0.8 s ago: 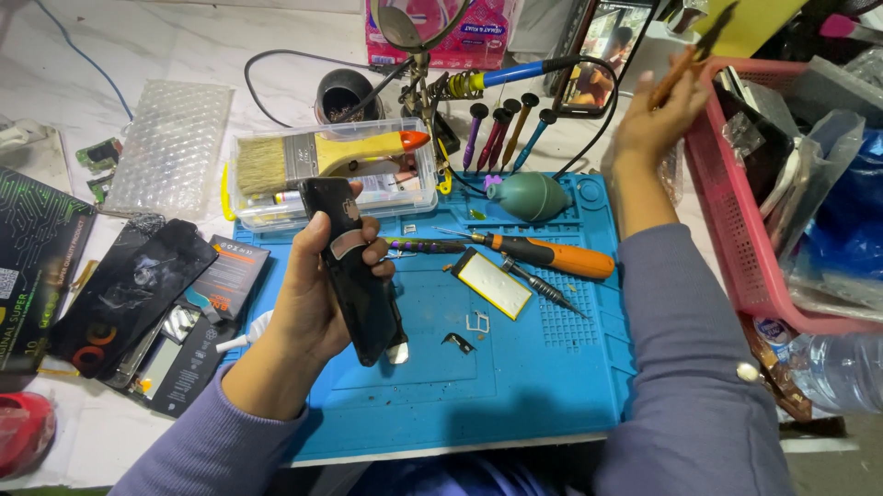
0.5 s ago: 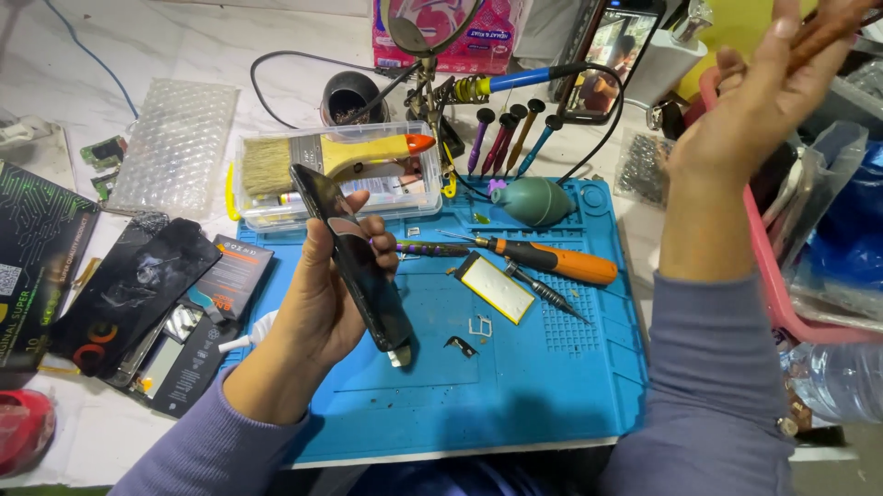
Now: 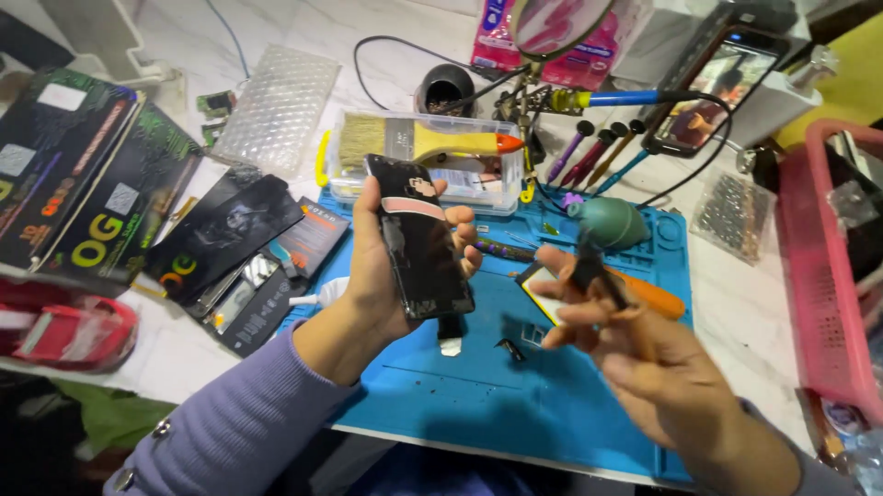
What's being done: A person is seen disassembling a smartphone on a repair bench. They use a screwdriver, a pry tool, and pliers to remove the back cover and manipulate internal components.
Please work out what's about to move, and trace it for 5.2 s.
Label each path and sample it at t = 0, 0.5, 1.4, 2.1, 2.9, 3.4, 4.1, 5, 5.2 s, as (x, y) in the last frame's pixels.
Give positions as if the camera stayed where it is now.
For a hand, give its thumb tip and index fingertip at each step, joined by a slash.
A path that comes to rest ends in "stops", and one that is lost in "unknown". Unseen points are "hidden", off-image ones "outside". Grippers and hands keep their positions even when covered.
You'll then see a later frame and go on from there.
black smartphone: (418, 237) (390, 234) (381, 228) (386, 220) (379, 224) (389, 227) (398, 242) (408, 242) (421, 240)
orange-handled cutting pliers: (610, 292) (487, 325) (474, 326) (477, 338) (475, 336) (502, 317) (534, 302) (484, 343) (544, 305)
left hand: (371, 175)/(439, 188) (325, 181)/(395, 191) (317, 176)/(384, 184) (354, 183)/(386, 144) (333, 183)/(383, 158) (331, 173)/(378, 194) (339, 183)/(402, 212) (342, 183)/(402, 204) (375, 191)/(407, 215)
right hand: (606, 361)/(568, 320) (500, 365)/(478, 366) (498, 366)/(478, 373) (489, 347)/(486, 359) (484, 345)/(478, 375) (495, 331)/(478, 314) (525, 330)/(510, 296) (495, 369)/(443, 337) (519, 338)/(497, 295)

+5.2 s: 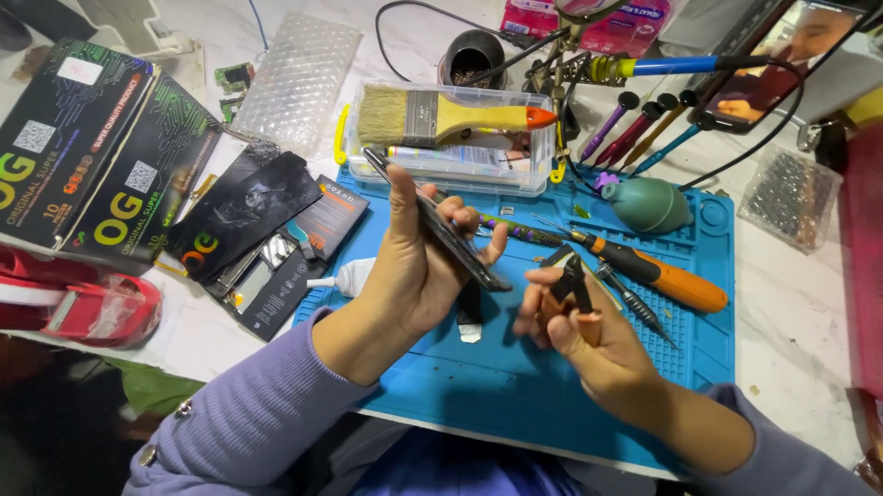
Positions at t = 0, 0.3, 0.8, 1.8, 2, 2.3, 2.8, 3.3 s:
black smartphone: (441, 227) (503, 268) (556, 338) (532, 291) (533, 298) (522, 295) (522, 293) (511, 259)
orange-handled cutting pliers: (574, 300) (602, 337) (602, 415) (576, 335) (570, 337) (567, 348) (565, 352) (580, 315)
left hand: (392, 174)/(428, 200) (472, 225)/(497, 219) (555, 426)/(606, 305) (501, 345)/(568, 252) (508, 353)/(575, 259) (500, 358)/(569, 249) (503, 359)/(569, 243) (518, 317)/(531, 183)
right hand: (546, 335)/(522, 288) (560, 327)/(588, 294) (588, 376)/(580, 382) (581, 359)/(525, 324) (581, 363)/(524, 332) (590, 379)/(519, 343) (585, 382)/(515, 352) (582, 341)/(525, 315)

